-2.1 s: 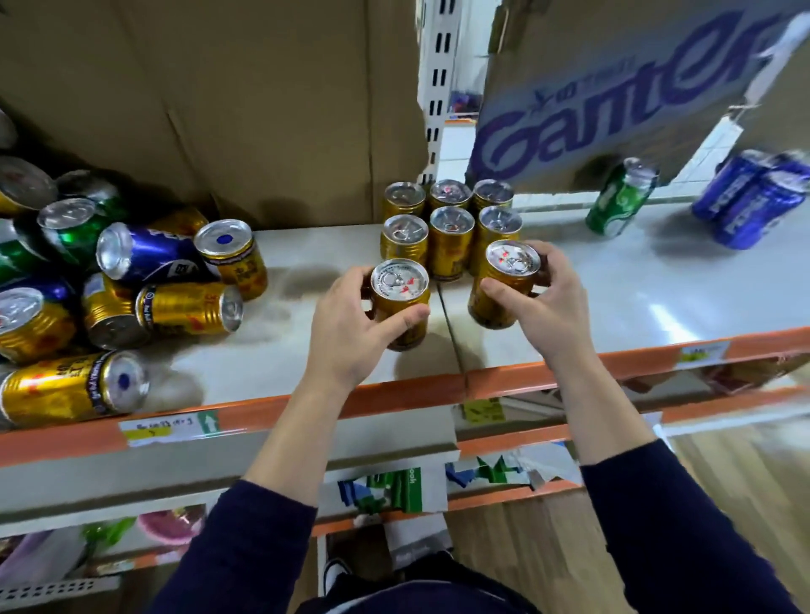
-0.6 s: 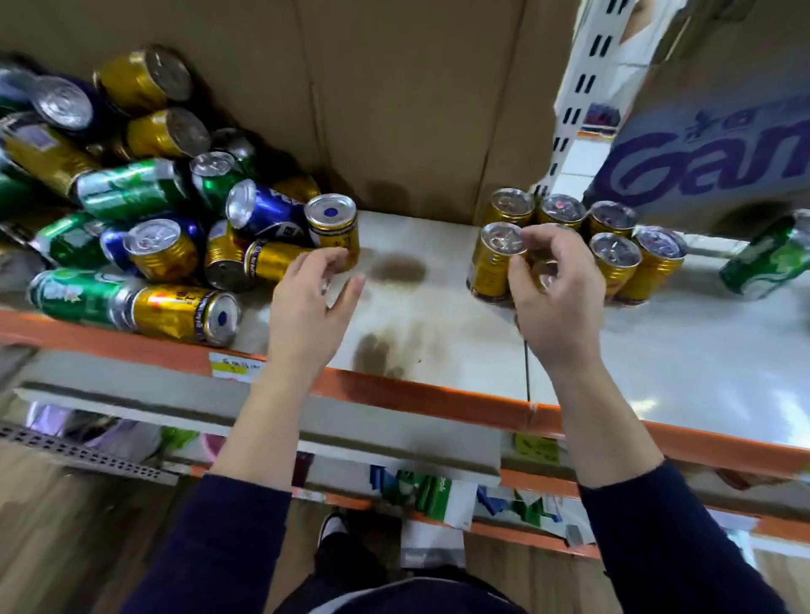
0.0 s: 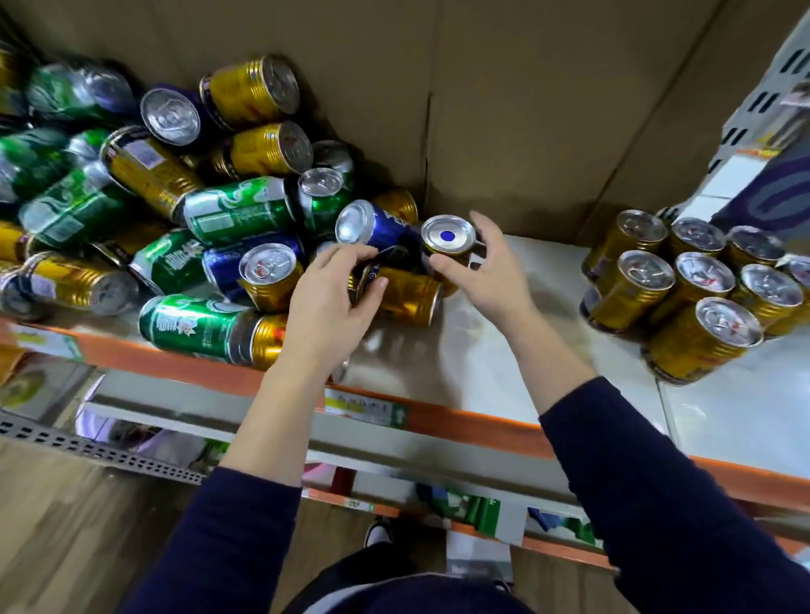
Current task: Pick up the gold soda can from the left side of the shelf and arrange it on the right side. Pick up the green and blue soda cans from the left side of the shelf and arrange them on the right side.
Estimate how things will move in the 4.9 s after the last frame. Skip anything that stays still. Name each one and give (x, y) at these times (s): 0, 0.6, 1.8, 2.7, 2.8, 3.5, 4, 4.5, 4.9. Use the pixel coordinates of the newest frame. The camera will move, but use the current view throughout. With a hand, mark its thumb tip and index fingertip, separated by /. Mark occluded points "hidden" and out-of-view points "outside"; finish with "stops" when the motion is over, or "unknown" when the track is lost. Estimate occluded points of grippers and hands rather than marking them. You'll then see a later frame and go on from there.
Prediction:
gold soda can: (448, 249) (507, 285) outside outside stops
gold soda can: (399, 295) (410, 300) (661, 371) (788, 370) (777, 370) (753, 355) stops
left hand: (381, 278)/(374, 250) (415, 317)/(428, 255) (730, 410)/(661, 339) outside/(794, 340) outside/(785, 337) (542, 353)/(516, 316) (217, 322)/(199, 298) (129, 313)/(124, 291) (126, 256)/(121, 235)
right hand: (431, 259)/(467, 217) (488, 282)/(527, 254) outside outside outside (649, 372)/(647, 348) (322, 298)/(321, 270) (227, 242)/(220, 179) (220, 239)/(232, 180)

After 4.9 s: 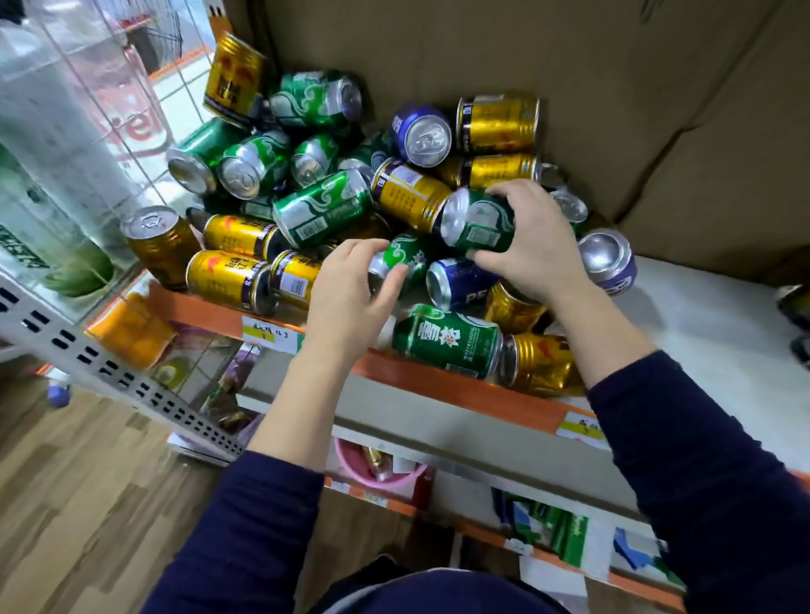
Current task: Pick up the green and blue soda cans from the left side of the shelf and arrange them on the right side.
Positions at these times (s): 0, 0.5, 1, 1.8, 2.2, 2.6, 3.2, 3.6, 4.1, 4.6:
green Sprite can: (487, 220) (528, 197) (534, 211) outside outside outside outside outside outside outside
gold soda can: (410, 194) (424, 203) (432, 196) (701, 289) outside outside outside outside stops
left hand: (401, 263)/(384, 240) (435, 232)/(422, 180) (445, 229)/(425, 166) (779, 281)/(733, 259) outside outside outside outside outside outside
right hand: (473, 252)/(491, 196) (507, 199)/(542, 162) (523, 201)/(549, 178) outside outside outside outside outside outside outside

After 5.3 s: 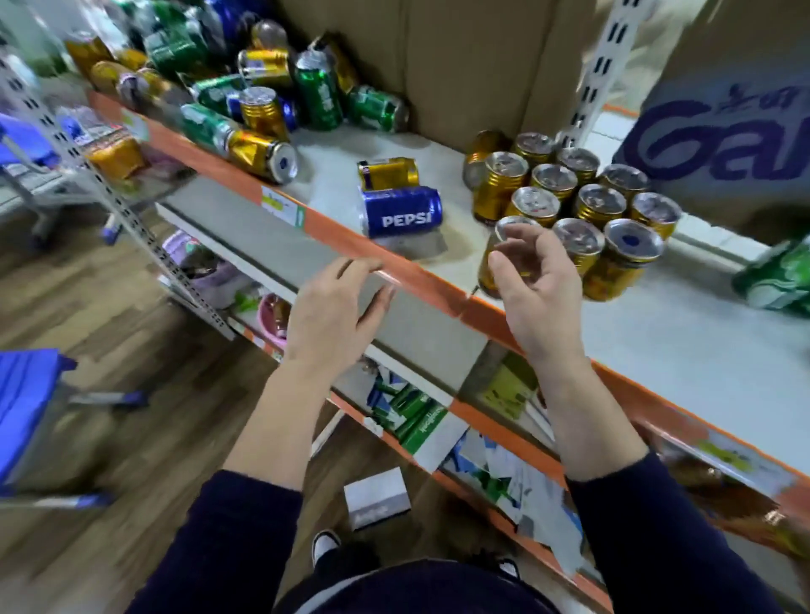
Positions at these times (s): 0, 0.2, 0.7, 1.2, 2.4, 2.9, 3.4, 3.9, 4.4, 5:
green Sprite can: (177, 48) (177, 48) (177, 48) (177, 48) (148, 10) (154, 1) (183, 12) (255, 183) (427, 307) (687, 332)
blue Pepsi can: (232, 18) (232, 18) (232, 18) (232, 18) outside outside (188, 28) (262, 248) (450, 421) (790, 460)
left hand: (386, 287)/(380, 266) (263, 275)/(260, 258) (147, 215)/(147, 204) (138, 100)/(137, 93) (151, 14)/outside (150, 4)/outside (163, 11)/outside (233, 165)/(287, 166) (432, 287)/(465, 292) (743, 323)/(722, 314)
right hand: (496, 252)/(503, 231) (369, 247)/(375, 227) (223, 175)/(227, 157) (189, 47)/(193, 33) (198, 24)/outside outside outside (274, 217)/(329, 243) (495, 389)/(534, 421) outside

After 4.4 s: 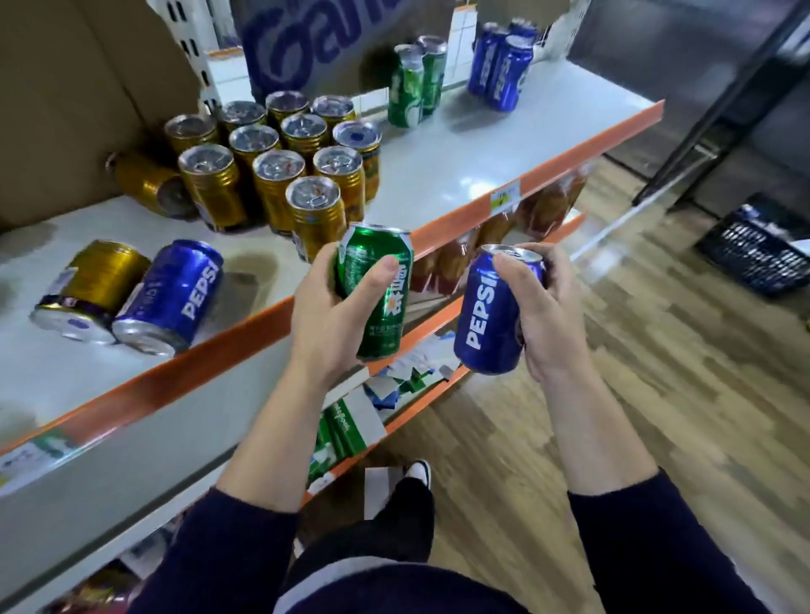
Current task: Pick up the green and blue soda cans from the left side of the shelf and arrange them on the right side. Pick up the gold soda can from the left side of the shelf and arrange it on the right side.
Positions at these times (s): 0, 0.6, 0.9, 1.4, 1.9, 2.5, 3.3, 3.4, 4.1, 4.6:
green Sprite can: (375, 290) (458, 152) (449, 115) (445, 88) stops
blue Pepsi can: (496, 309) (550, 168) (563, 132) (574, 75) (541, 62) stops
left hand: (394, 258)/(382, 248) (490, 113)/(465, 122) (483, 94)/(446, 84) (479, 93)/(451, 76) (502, 132)/(477, 124) (445, 207)/(421, 205) (84, 604)/outside outside outside outside
right hand: (495, 259)/(509, 255) (562, 112)/(557, 123) (571, 83)/(568, 88) (576, 45)/(571, 44) (545, 45)/(545, 32) (488, 137)/(476, 123) (130, 447)/(84, 435) outside outside outside

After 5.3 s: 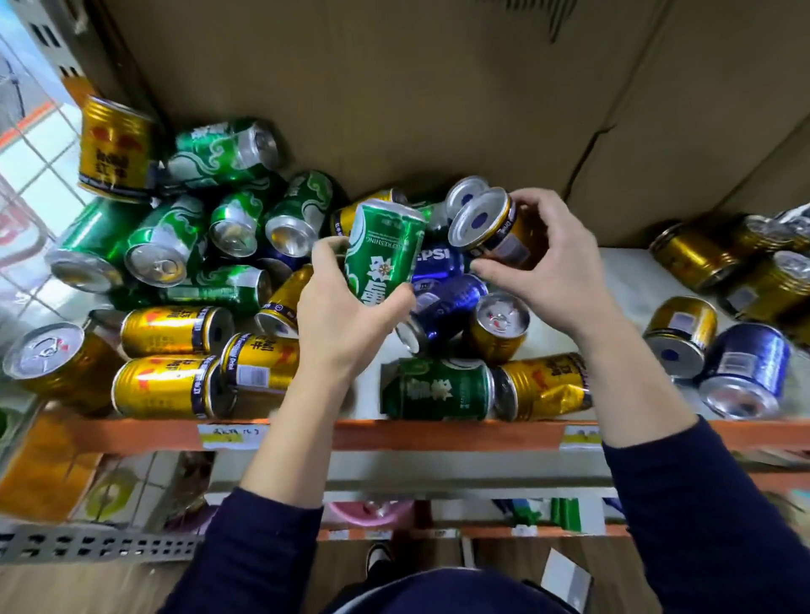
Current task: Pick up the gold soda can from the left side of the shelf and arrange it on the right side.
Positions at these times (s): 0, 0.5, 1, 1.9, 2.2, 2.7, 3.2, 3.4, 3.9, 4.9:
green Sprite can: (383, 252) (786, 361) outside outside outside outside outside stops
gold soda can: (496, 229) outside outside outside outside stops
blue Pepsi can: (744, 368) (744, 368) (744, 368) (744, 368) (744, 368) (744, 368) (744, 368) (744, 368) (744, 368) (705, 374)
left hand: (415, 286)/(366, 243) outside/(785, 338) outside outside outside outside outside outside outside (700, 337)/(641, 328)
right hand: (479, 266)/(510, 204) outside outside outside outside outside outside outside outside (748, 397)/(720, 339)

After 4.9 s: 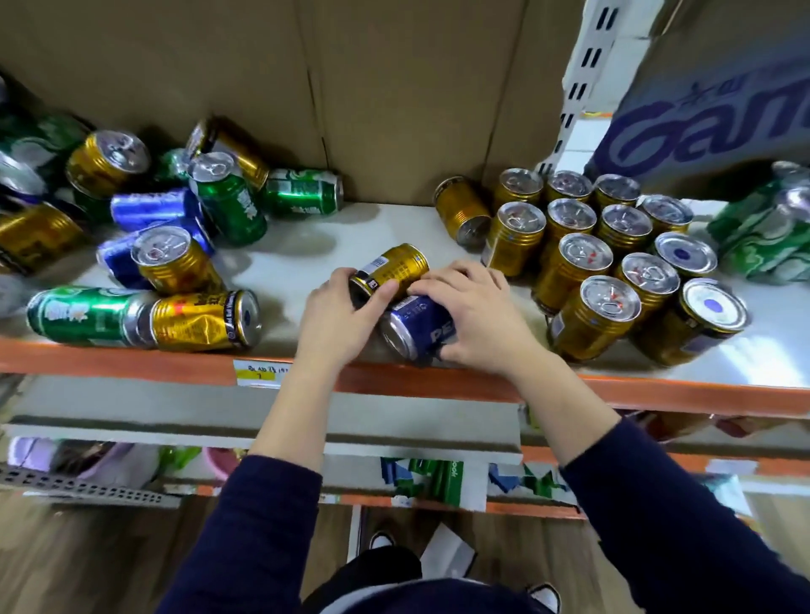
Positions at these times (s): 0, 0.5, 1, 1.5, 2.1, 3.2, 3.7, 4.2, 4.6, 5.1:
gold soda can: (389, 275) (405, 259) (523, 270) (521, 270) (521, 270) (521, 270) (521, 270) (521, 270) (521, 270) hidden
blue Pepsi can: (421, 324) (486, 277) (573, 341) (678, 354) outside outside outside hidden hidden hidden
left hand: (388, 281)/(357, 275) (428, 258)/(389, 227) (553, 276)/(524, 229) (668, 259)/(649, 233) outside outside (661, 309)/(638, 286) (319, 377)/(306, 358) (167, 395)/(160, 373) (84, 290)/(80, 276)
right hand: (436, 345)/(410, 285) (463, 311)/(498, 256) (572, 348)/(609, 293) (728, 358)/(741, 315) outside outside (749, 292)/(740, 264) (412, 342)/(406, 309) (253, 349)/(243, 322) (149, 278)/(173, 216)

